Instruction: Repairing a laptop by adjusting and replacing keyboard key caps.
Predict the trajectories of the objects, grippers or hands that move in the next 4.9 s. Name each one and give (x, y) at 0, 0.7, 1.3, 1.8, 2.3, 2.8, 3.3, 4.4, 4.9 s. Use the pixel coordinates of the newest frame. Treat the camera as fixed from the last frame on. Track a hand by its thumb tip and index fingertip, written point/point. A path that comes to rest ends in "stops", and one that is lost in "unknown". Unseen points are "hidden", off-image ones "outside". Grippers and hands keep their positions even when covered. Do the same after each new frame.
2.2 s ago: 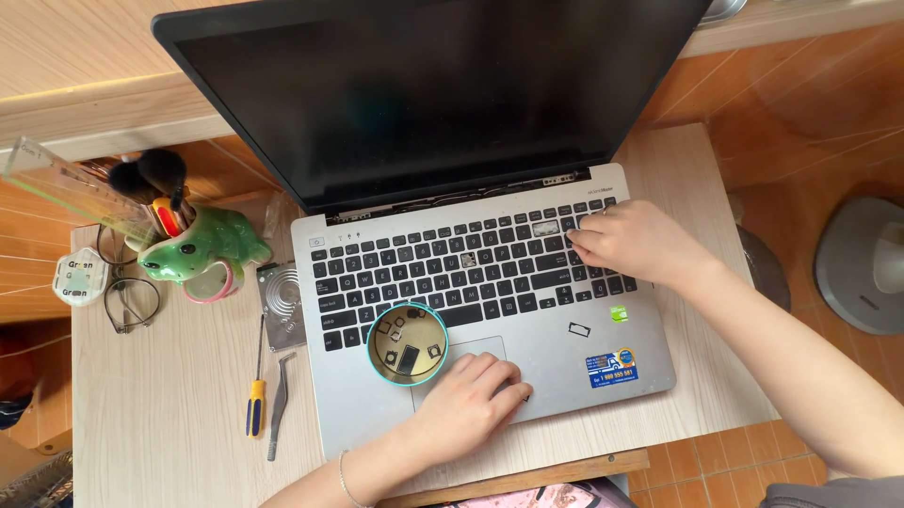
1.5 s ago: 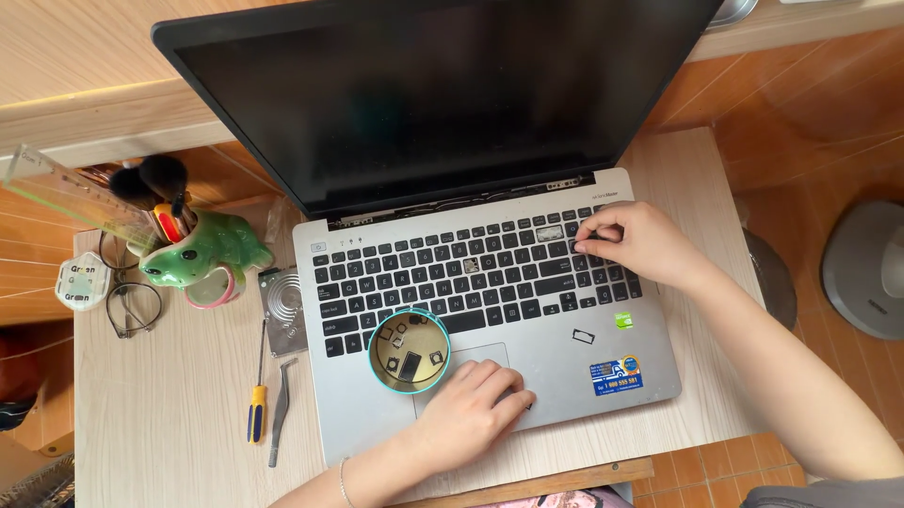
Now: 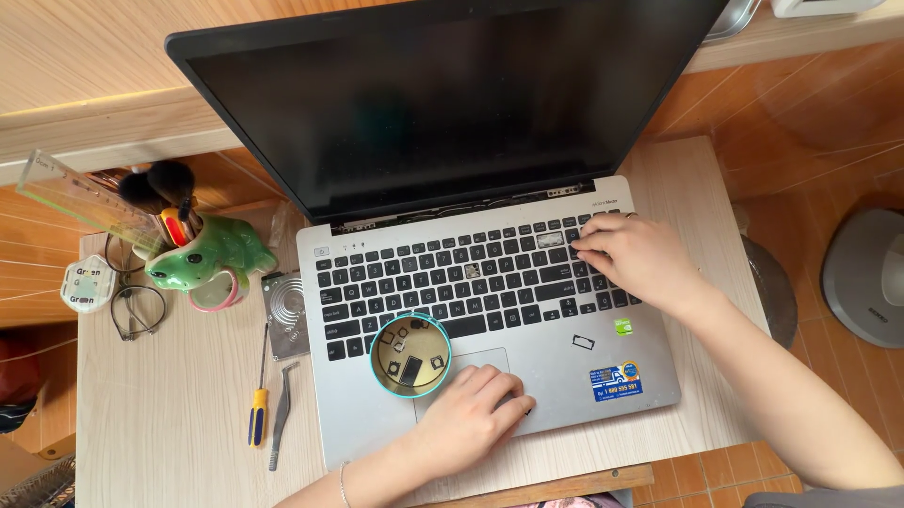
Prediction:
small square black keycap: (575, 253) (582, 247) (573, 252) (573, 251) (574, 250) (575, 250) (569, 249) (574, 295) (577, 304)
left hand: (509, 422)/(526, 403) (508, 422)/(525, 403) (509, 422)/(526, 403) (510, 422)/(525, 403) (510, 421)/(527, 402) (508, 418)/(525, 397) (512, 392)/(523, 348) (564, 321)/(564, 306) (571, 312)/(569, 310)
right hand: (582, 255)/(580, 250) (590, 243)/(587, 240) (578, 251)/(573, 246) (581, 252)/(574, 244) (578, 259)/(572, 245) (583, 258)/(575, 241) (577, 262)/(568, 248) (590, 291)/(580, 290) (591, 313)/(580, 301)

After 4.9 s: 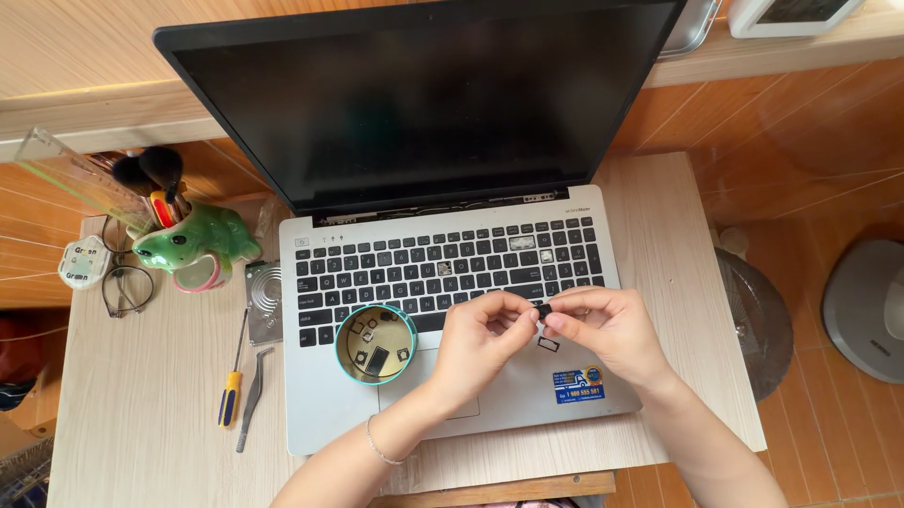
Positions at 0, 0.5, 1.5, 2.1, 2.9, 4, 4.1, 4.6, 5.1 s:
small square black keycap: (544, 310) (579, 246) (548, 255) stops
left hand: (534, 317)/(535, 316) (526, 301)/(533, 303) (524, 303)/(531, 309) (524, 306)/(532, 310) (522, 303)/(530, 308) (526, 309)/(533, 313) (525, 309)/(535, 311) (532, 382)/(541, 387) (502, 398)/(512, 405)
right hand: (558, 320)/(549, 308) (586, 247)/(586, 236) (570, 274)/(554, 253) (561, 284)/(549, 260) (582, 264)/(563, 250) (578, 283)/(554, 259) (572, 282)/(554, 257) (582, 291)/(554, 262) (550, 291)/(550, 258)

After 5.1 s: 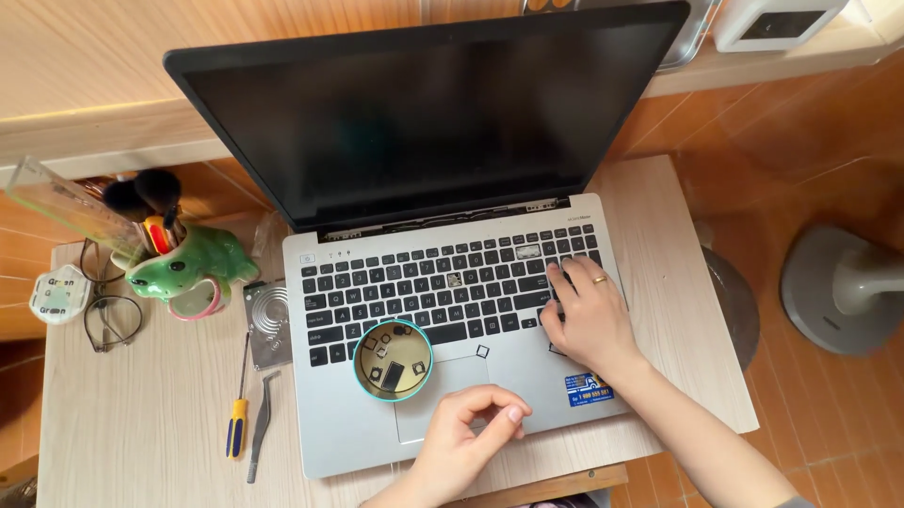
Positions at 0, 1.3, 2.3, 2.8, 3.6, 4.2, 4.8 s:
left hand: (519, 409)/(528, 415) (488, 410)/(496, 415) (491, 409)/(499, 414) (489, 408)/(499, 413) (492, 409)/(500, 414) (489, 408)/(497, 413) (491, 418)/(498, 422)
right hand: (554, 299)/(552, 266) (567, 333)/(583, 261) (557, 322)/(552, 269) (562, 280)/(555, 261) (557, 279)/(552, 264) (551, 306)/(554, 284) (582, 280)/(555, 271)

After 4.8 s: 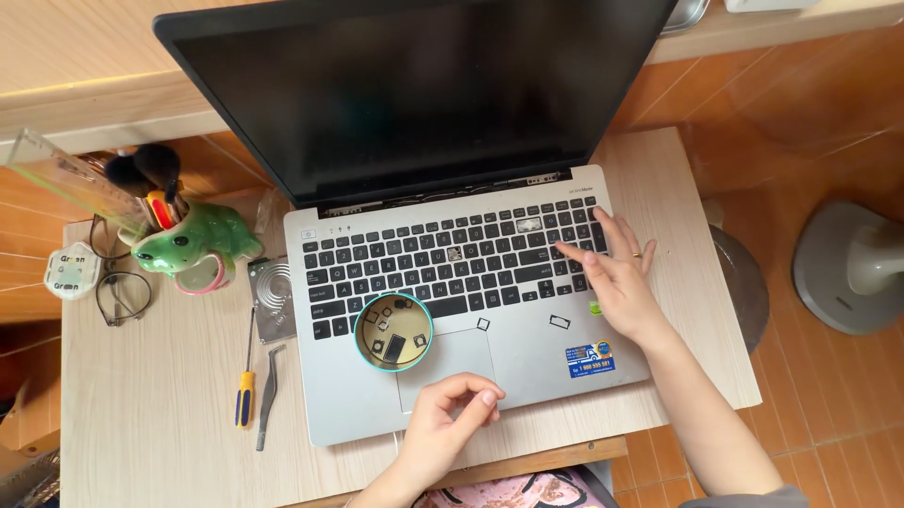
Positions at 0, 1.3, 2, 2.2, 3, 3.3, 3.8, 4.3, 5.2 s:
round teal tin: (393, 332) (378, 366) (457, 403) (453, 391) (462, 375) (455, 383) (439, 388) stops
left hand: (492, 395)/(500, 399) (391, 406)/(390, 394) (435, 438)/(445, 425) (431, 430)/(440, 414) (439, 415)/(449, 387) (439, 389)/(433, 382) (432, 389)/(429, 378) (425, 392)/(424, 379) (444, 386)/(438, 375)
right hand: (584, 258)/(558, 251) (480, 404)/(484, 342) (480, 434)/(493, 343) (466, 425)/(468, 329) (454, 402)/(515, 330) (450, 401)/(499, 356) (449, 408)/(460, 361) stops

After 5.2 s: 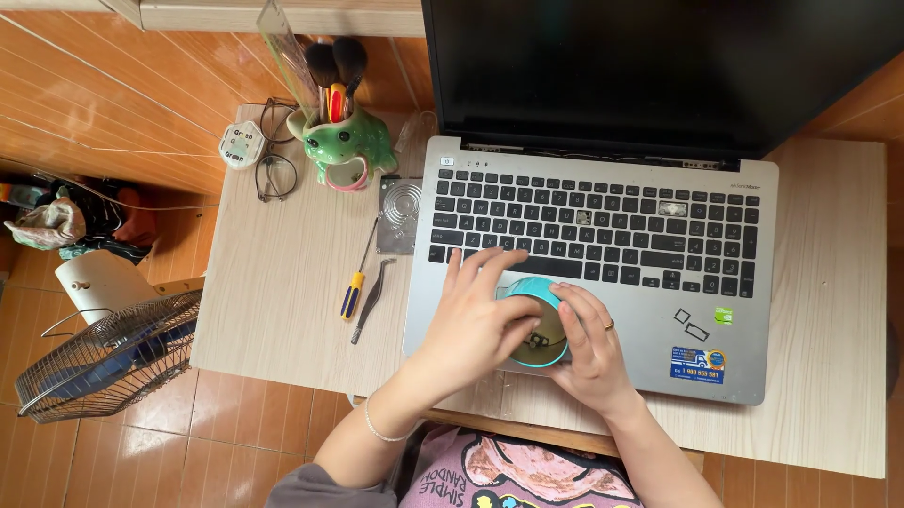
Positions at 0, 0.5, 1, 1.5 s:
round teal tin: (537, 323) (533, 328) (518, 311) (518, 311)
wide black keycap: hidden (516, 342) (440, 331) hidden
left hand: (533, 328)/(530, 316) (518, 340)/(515, 329) (464, 324)/(458, 319) (399, 253)/(397, 229)
right hand: (526, 353)/(560, 304) (519, 363)/(562, 294) (653, 332)/(709, 299) (642, 311)/(675, 283)

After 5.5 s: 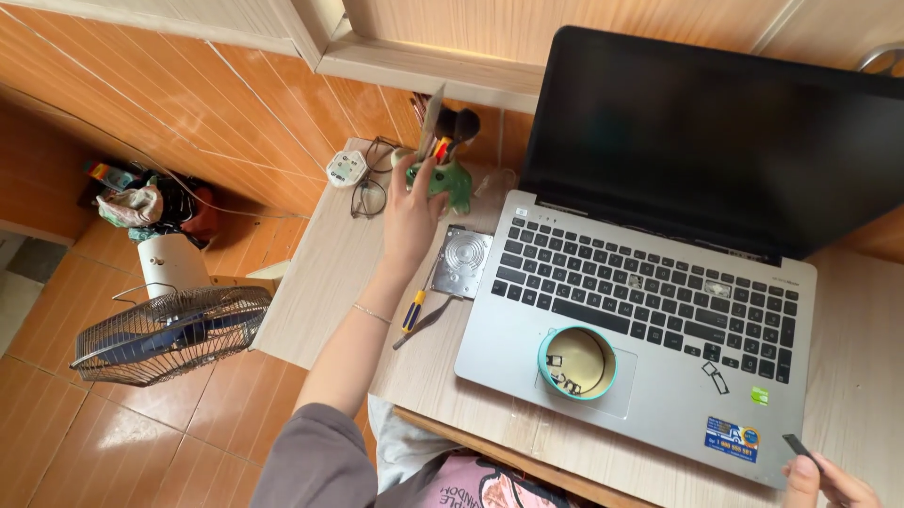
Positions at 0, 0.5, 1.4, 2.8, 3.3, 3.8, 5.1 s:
round teal tin: (576, 363) (576, 363) (576, 363) (537, 340) (515, 253) (512, 246) (512, 246)
wide black keycap: (798, 447) (777, 439) (793, 418) (712, 327) (710, 334) (640, 374) (703, 484)
left hand: (444, 196)/(430, 160) (485, 302)/(459, 252) (509, 321)/(534, 291) (536, 379)/(535, 309) (531, 283)/(512, 221) (631, 376)/(640, 359) (711, 396)/(712, 392)
right hand: (832, 473)/(844, 476) (785, 447)/(789, 438) (798, 431)/(799, 434) (718, 330)/(724, 338) (717, 340)/(712, 351) (645, 383)/(648, 391) (707, 506)/(716, 477)

